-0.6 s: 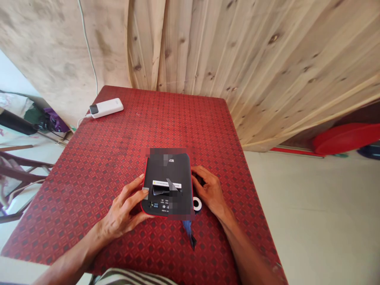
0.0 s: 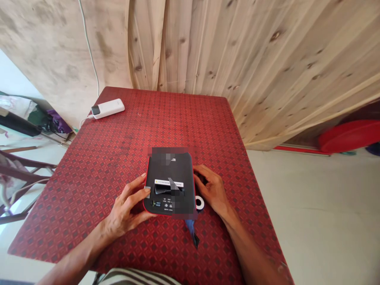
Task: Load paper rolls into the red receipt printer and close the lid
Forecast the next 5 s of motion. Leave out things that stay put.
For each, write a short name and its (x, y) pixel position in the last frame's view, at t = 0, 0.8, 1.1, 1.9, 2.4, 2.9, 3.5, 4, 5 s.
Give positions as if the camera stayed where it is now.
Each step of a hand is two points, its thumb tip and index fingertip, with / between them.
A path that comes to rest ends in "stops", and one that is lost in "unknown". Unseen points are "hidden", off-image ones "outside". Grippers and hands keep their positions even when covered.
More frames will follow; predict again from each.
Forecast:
red and black receipt printer with hinged lid: (170, 182) (170, 174) (169, 174) (168, 173) (168, 174) (169, 174) (168, 173) (168, 173) (172, 177)
black paper roll with white end: hidden (166, 177) (163, 172) (205, 159) (195, 164) stops
black paper roll with white end: (199, 203) (199, 203) (199, 203) (199, 203) (199, 203) (214, 212) (163, 172) (164, 175) hidden
left hand: (152, 210)/(148, 189) (154, 210)/(147, 189) (154, 209)/(148, 187) (153, 207)/(147, 185) (154, 206)/(149, 185) (155, 209)/(149, 184) (153, 210)/(148, 185) (153, 210)/(148, 186) (165, 207)/(164, 163)
right hand: (191, 173)/(184, 169) (205, 169)/(199, 165) (165, 173)/(162, 172) (198, 165)/(202, 156) (199, 177)/(200, 164) (206, 217)/(206, 206) (169, 170)/(164, 174) (171, 171)/(160, 171) (170, 213)/(167, 201)

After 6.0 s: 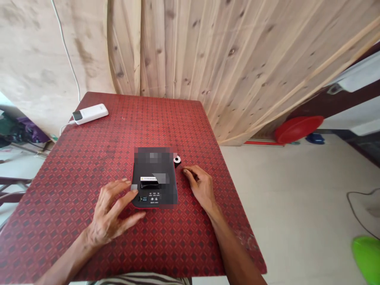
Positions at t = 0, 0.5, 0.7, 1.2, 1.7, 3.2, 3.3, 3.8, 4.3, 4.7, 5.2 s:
red and black receipt printer with hinged lid: (154, 177) (155, 177) (155, 177) (155, 177) (154, 174) (152, 169) (151, 171) (152, 172) (153, 173) stops
black paper roll with white end: (177, 161) (177, 161) (177, 161) (177, 161) (177, 161) (177, 161) (177, 161) (177, 161) (191, 157) (152, 171) (151, 171)
black paper roll with white end: hidden hidden hidden hidden (152, 171) (174, 175) (193, 186) (179, 198) stops
left hand: (140, 205)/(137, 190) (137, 204)/(134, 188) (138, 203)/(135, 187) (139, 202)/(134, 187) (137, 203)/(133, 188) (140, 201)/(135, 182) stops
right hand: (186, 169)/(181, 171) (186, 169)/(181, 170) (186, 169)/(181, 170) (186, 169)/(181, 170) (182, 172)/(178, 170) (173, 181)/(169, 173) (187, 193)/(186, 182) (189, 187)/(186, 174) (187, 165)/(186, 157) (159, 172)/(154, 171) (154, 167)/(152, 171)

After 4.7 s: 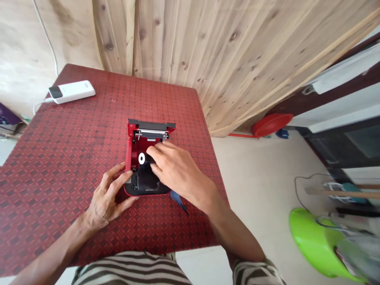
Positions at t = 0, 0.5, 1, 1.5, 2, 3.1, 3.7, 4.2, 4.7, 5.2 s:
left hand: (134, 193)/(130, 172) (134, 193)/(130, 172) (130, 193)/(122, 154) (146, 194)/(142, 146) (142, 193)/(146, 166) (132, 191)/(130, 174) (132, 192)/(129, 176) (134, 195)/(131, 174) stops
right hand: (155, 161)/(149, 160) (148, 156)/(146, 159) (147, 181)/(144, 175) (154, 182)/(148, 177) (180, 159)/(173, 157) (173, 154)/(168, 154) (174, 154)/(169, 154) (144, 152)/(140, 153) (145, 154)/(141, 153) (147, 161)/(141, 161)

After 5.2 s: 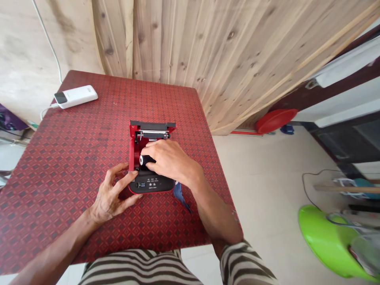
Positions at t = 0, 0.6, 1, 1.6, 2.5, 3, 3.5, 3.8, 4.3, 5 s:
black paper roll with white end: (147, 160) (173, 147) stops
black paper roll with white end: (177, 186) (177, 186) (177, 186) (172, 171) (143, 159) (152, 158) hidden hidden hidden hidden
left hand: (138, 191)/(136, 172) (138, 189)/(136, 172) (138, 190)/(136, 171) (138, 191)/(136, 172) (138, 194)/(135, 172) (146, 156)/(134, 111) (153, 204)/(152, 161) (150, 191)/(152, 163) (142, 191)/(134, 168) (139, 190)/(134, 172)
right hand: (149, 161)/(144, 161) (170, 151)/(173, 145) (182, 167)/(179, 161) (176, 177)/(167, 161) (154, 161)/(141, 160) (152, 172)/(150, 176) (161, 182)/(153, 177) (161, 182)/(153, 177) (177, 176)/(169, 174) (175, 182)/(169, 170)

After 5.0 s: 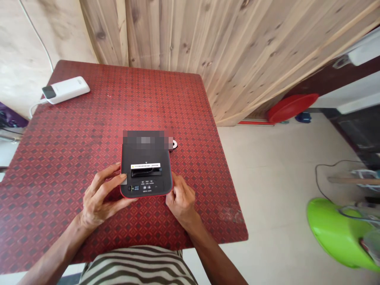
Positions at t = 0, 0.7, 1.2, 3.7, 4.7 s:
red and black receipt printer with hinged lid: (146, 165) (145, 157) (145, 156) (144, 157) (145, 162)
black paper roll with white end: (173, 146) (173, 146) (173, 146) (143, 160) hidden
left hand: (133, 192)/(125, 175) (133, 193)/(124, 175) (139, 194)/(127, 170) (124, 195)/(103, 136) (139, 194)/(142, 166)
right hand: (172, 183)/(165, 171) (145, 159)/(140, 158) (146, 155)/(140, 154) (147, 175)/(143, 175) (160, 181)/(149, 176)

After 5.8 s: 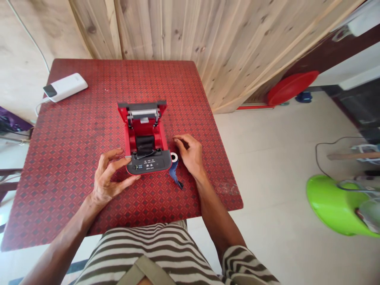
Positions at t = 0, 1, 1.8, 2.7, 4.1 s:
black paper roll with white end: (145, 143) (141, 138) (168, 132) hidden (171, 129)
black paper roll with white end: (173, 158) (173, 158) (173, 158) (144, 143) (146, 152)
left hand: (136, 174)/(129, 160) (136, 174)/(128, 158) (137, 174)/(129, 157) (137, 174)/(129, 158) (149, 171)/(136, 123)
right hand: (176, 139)/(172, 140) (144, 135)/(139, 135) (163, 138)/(167, 130) (150, 142)/(144, 142) (154, 161)/(147, 158)

